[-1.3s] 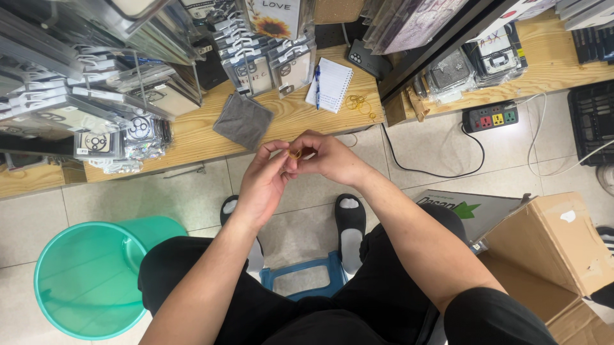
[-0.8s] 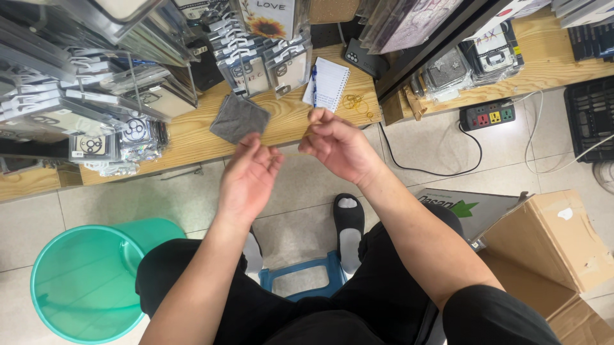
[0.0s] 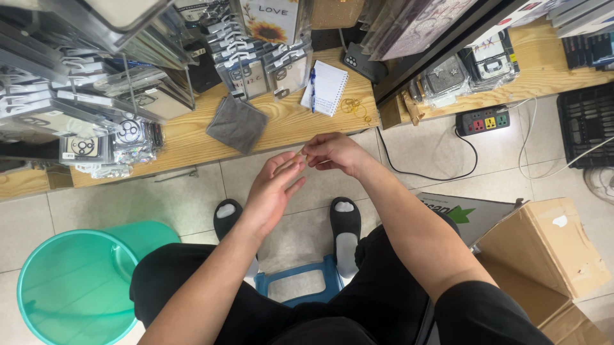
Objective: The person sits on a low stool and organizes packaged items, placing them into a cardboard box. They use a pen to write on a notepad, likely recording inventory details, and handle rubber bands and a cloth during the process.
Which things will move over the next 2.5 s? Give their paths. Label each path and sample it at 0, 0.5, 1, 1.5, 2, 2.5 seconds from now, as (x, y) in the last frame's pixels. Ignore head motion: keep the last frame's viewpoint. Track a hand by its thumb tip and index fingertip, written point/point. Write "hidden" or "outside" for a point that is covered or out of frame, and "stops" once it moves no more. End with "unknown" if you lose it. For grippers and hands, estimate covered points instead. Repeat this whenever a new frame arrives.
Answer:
grey cloth: (237, 124) (237, 124) (237, 124) (237, 124) (249, 170) (303, 174)
yellow rubber band: (303, 156) (351, 115) hidden hidden hidden hidden
left hand: (301, 169)/(295, 158) (312, 182)/(309, 180) (349, 250)/(341, 227) (339, 282)/(340, 252) (307, 262)/(303, 238) (124, 312)/(176, 292)
right hand: (306, 154)/(307, 154) (343, 117)/(347, 116) (334, 122)/(336, 117) (265, 184)/(251, 174) (268, 182)/(265, 173) (337, 197)/(327, 174)

